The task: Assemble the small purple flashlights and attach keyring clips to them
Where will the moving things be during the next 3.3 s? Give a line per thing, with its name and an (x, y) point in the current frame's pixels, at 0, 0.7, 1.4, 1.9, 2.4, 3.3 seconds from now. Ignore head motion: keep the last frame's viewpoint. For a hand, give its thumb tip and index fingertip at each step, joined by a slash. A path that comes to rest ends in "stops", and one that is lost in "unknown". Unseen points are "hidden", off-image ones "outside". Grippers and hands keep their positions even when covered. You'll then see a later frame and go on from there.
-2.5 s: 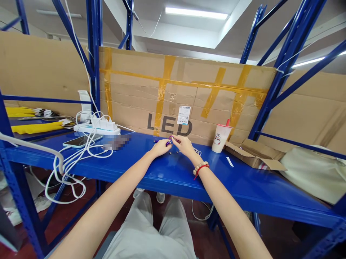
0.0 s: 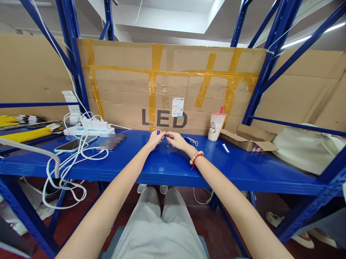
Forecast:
small purple flashlight: (158, 132) (159, 134) (160, 133) (161, 132) (165, 136) (165, 136)
left hand: (165, 131)/(162, 136) (167, 131)/(163, 137) (165, 133)/(161, 135) (167, 132)/(162, 135) (168, 140)/(165, 142) (167, 141)/(166, 139)

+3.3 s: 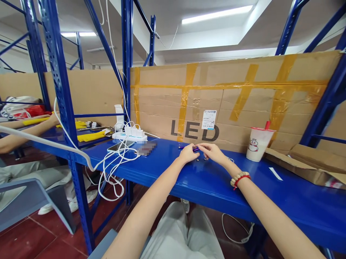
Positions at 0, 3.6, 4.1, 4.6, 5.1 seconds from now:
small purple flashlight: (195, 148) (221, 157) stops
small purple flashlight: (181, 147) hidden hidden (193, 151) (200, 150)
left hand: (198, 154)/(196, 151) (193, 152)/(196, 147) (188, 150)/(189, 146) (193, 152)/(196, 155) (198, 152)/(200, 152)

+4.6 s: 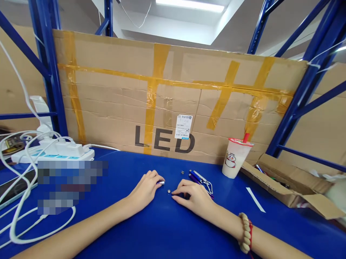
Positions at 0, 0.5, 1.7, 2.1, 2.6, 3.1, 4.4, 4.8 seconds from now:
small purple flashlight: (160, 183) (168, 184) (170, 188) (171, 190) (169, 187) (172, 189) (170, 189) (169, 186)
silver button battery: (169, 191) (169, 191) (174, 196) (174, 196) (175, 192) (175, 191) hidden hidden
left hand: (161, 182)/(165, 183) (167, 186)/(170, 183) (170, 191)/(173, 187) (172, 193)/(173, 189) (171, 191)/(173, 187) (173, 194)/(175, 195) (172, 192)/(173, 192) (171, 190)/(172, 188)
right hand: (174, 197)/(170, 196) (170, 197)/(168, 189) (172, 198)/(173, 194) (173, 198)/(173, 196) (174, 190)/(176, 190) (177, 190)/(175, 189) (175, 189)/(175, 190) (184, 185)/(182, 184)

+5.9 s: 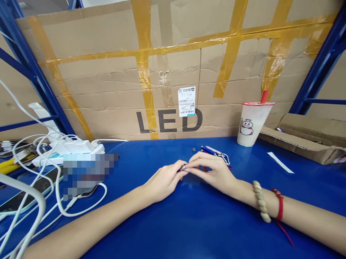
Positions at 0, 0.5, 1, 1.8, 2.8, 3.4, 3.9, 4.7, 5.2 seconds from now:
small purple flashlight: (182, 168) (183, 170) (183, 170) (185, 169) (186, 170) (186, 172) (190, 172) (189, 172) (187, 171)
small dark flashlight end cap: (194, 150) (194, 150) (194, 150) (194, 150) (194, 150) (194, 150) (194, 150) (190, 153) (187, 155)
silver button battery: hidden (199, 161) (195, 162) (192, 167) (188, 170) hidden hidden hidden hidden
left hand: (185, 170)/(188, 172) (186, 171)/(188, 174) (187, 171)/(188, 174) (189, 170)/(190, 174) (188, 174)/(188, 175) (190, 174)/(190, 174) (193, 175)/(194, 176) (191, 175)/(192, 176) (189, 174)/(190, 175)
right hand: (189, 169)/(184, 169) (195, 161)/(194, 161) (197, 162)/(195, 164) (193, 166)/(191, 167) (189, 172)/(189, 175) (192, 167)/(192, 167) (195, 158)/(193, 151) (188, 154)/(188, 155) (183, 155)/(186, 155)

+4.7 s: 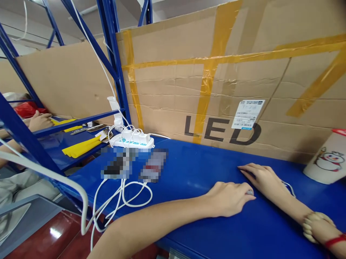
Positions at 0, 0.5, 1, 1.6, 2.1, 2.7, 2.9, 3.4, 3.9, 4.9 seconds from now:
small purple flashlight: (250, 192) (249, 191) (238, 186) (246, 199) (244, 196) (242, 194) (242, 197) (239, 197) (240, 198) (241, 193)
small dark flashlight end cap: (246, 170) (247, 174) (248, 187) (251, 201) (247, 196) (248, 193) (248, 196) (248, 196) (249, 197) (247, 193)
left hand: (256, 197)/(251, 196) (254, 196)/(251, 196) (242, 189)/(242, 195) (248, 203)/(245, 203) (244, 200)/(246, 198) (241, 194)/(243, 199) (242, 198)/(241, 201) (241, 199)/(240, 198) (240, 199)/(240, 199) (243, 195)/(244, 196)
right hand: (242, 169)/(237, 169) (247, 174)/(245, 173) (252, 184)/(249, 187) (245, 195)/(255, 205) (242, 193)/(253, 207) (250, 191)/(246, 191) (249, 191)/(248, 197) (250, 193)/(249, 197) (249, 192)/(249, 199) (249, 191)/(249, 195)

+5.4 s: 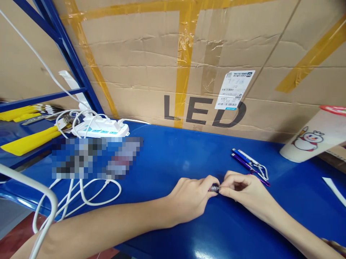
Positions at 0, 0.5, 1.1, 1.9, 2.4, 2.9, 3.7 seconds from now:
small purple flashlight: (213, 189) (211, 179) (212, 182) (212, 186) (211, 183) (217, 192) (216, 193)
small dark flashlight end cap: (218, 189) (216, 179) (219, 183) (219, 187) (218, 184) (228, 200) (226, 196)
left hand: (213, 192)/(213, 189) (211, 183)/(214, 182) (210, 184)/(213, 188) (212, 188)/(214, 189) (211, 183)/(217, 187) (218, 192)/(215, 198) (220, 197)/(225, 199)
right hand: (214, 188)/(222, 195) (217, 182)/(217, 180) (223, 183)/(218, 181) (219, 186)/(221, 191) (215, 188)/(217, 187) (229, 207)/(222, 195) (224, 197)/(230, 200)

